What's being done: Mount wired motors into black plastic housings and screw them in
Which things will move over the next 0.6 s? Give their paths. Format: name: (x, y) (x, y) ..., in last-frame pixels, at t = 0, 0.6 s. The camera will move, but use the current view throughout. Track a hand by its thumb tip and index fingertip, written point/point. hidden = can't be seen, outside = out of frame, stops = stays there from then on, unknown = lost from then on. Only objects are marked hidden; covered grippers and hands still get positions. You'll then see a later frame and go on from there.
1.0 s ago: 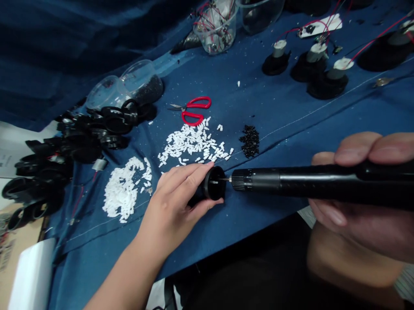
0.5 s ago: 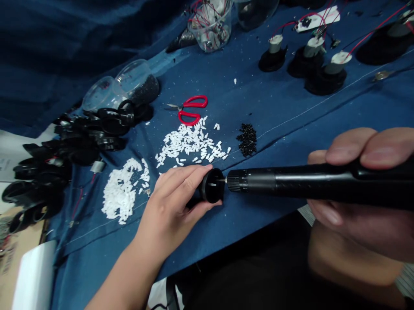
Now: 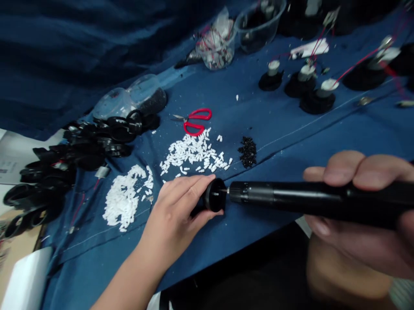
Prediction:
black electric screwdriver: (323, 199) (328, 129)
round black plastic housing with motor: (213, 195) (198, 199)
left hand: (217, 208)/(215, 181) (198, 205)/(206, 194)
right hand: outside/(371, 187) (389, 124)/(358, 130)

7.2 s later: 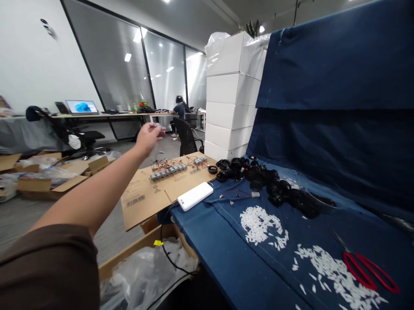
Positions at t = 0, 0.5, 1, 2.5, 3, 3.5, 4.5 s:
small silver motor with wires: (157, 127) (145, 145) (175, 197) (172, 188) (175, 183) hidden hidden
left hand: (165, 126)/(163, 125) (150, 142)/(149, 140) (173, 202)/(179, 193) (151, 170)/(153, 173) (148, 168)/(150, 171) (145, 172)/(149, 174) (147, 171)/(152, 172)

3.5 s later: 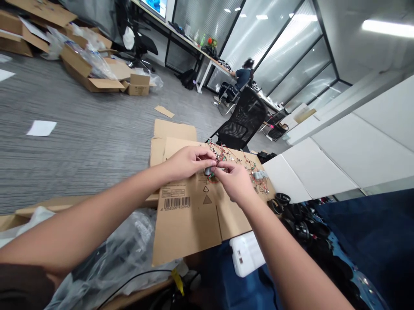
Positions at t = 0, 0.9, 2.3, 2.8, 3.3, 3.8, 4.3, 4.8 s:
right hand: (213, 167)/(212, 170) (226, 171)/(222, 172) outside unknown

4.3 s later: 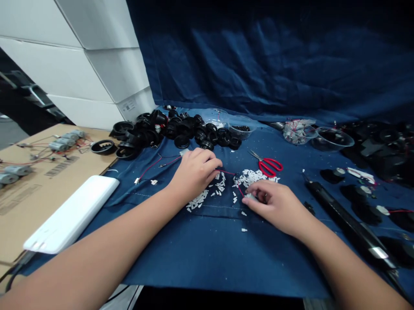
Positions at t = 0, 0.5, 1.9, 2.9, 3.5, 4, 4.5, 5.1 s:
small silver motor with wires: (250, 199) (280, 169) (248, 198) (245, 201) (237, 205) (237, 207) (236, 207) (234, 203)
left hand: (218, 171)/(220, 168) (220, 170)/(221, 164) (213, 188)/(210, 189) (232, 213)/(231, 219) (229, 209)/(225, 209) (227, 211)/(222, 209) (226, 210)/(222, 207) (227, 198)/(227, 198)
right hand: (245, 200)/(248, 197) (287, 166)/(281, 165) (251, 200)/(243, 189) (240, 206)/(242, 197) (237, 213)/(235, 200) (236, 214)/(233, 202) stops

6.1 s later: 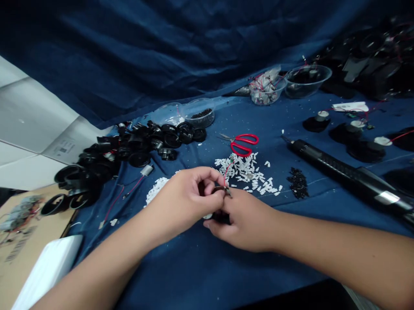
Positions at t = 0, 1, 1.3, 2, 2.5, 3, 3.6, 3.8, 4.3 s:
small silver motor with wires: (208, 214) (212, 219) (214, 217) hidden hidden hidden (228, 181) (232, 175) (230, 167)
left hand: (224, 196)/(225, 192) (210, 223)/(196, 223) (214, 220)/(201, 217) (215, 229)/(208, 231) unknown
right hand: (209, 223)/(207, 219) (210, 231)/(206, 220) (211, 232)/(210, 220) (216, 226)/(228, 225) (218, 227)/(230, 227) (215, 229)/(228, 228) (222, 159)/(236, 184) (226, 152)/(238, 178) (227, 164)/(231, 162)

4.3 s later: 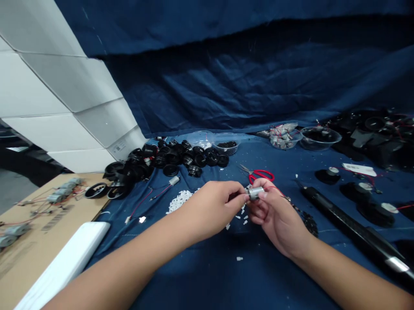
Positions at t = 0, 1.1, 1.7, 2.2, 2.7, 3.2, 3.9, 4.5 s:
small silver motor with wires: (256, 193) (215, 148) (198, 191) (198, 194) hidden hidden hidden hidden
round black plastic housing: hidden (177, 150) hidden (171, 186) (166, 180) (179, 230) (194, 240) (207, 221)
small white plastic shaft piece: (247, 195) (180, 147) hidden hidden hidden hidden hidden hidden
left hand: (252, 197)/(248, 208) (145, 112)/(201, 128) unknown
right hand: (256, 190)/(257, 190) (214, 178)/(226, 147) (197, 223)/(193, 178) (195, 216)/(193, 182) (171, 241)/(183, 214) (186, 240)/(170, 245) (181, 260)/(187, 228) (199, 221)/(194, 223)

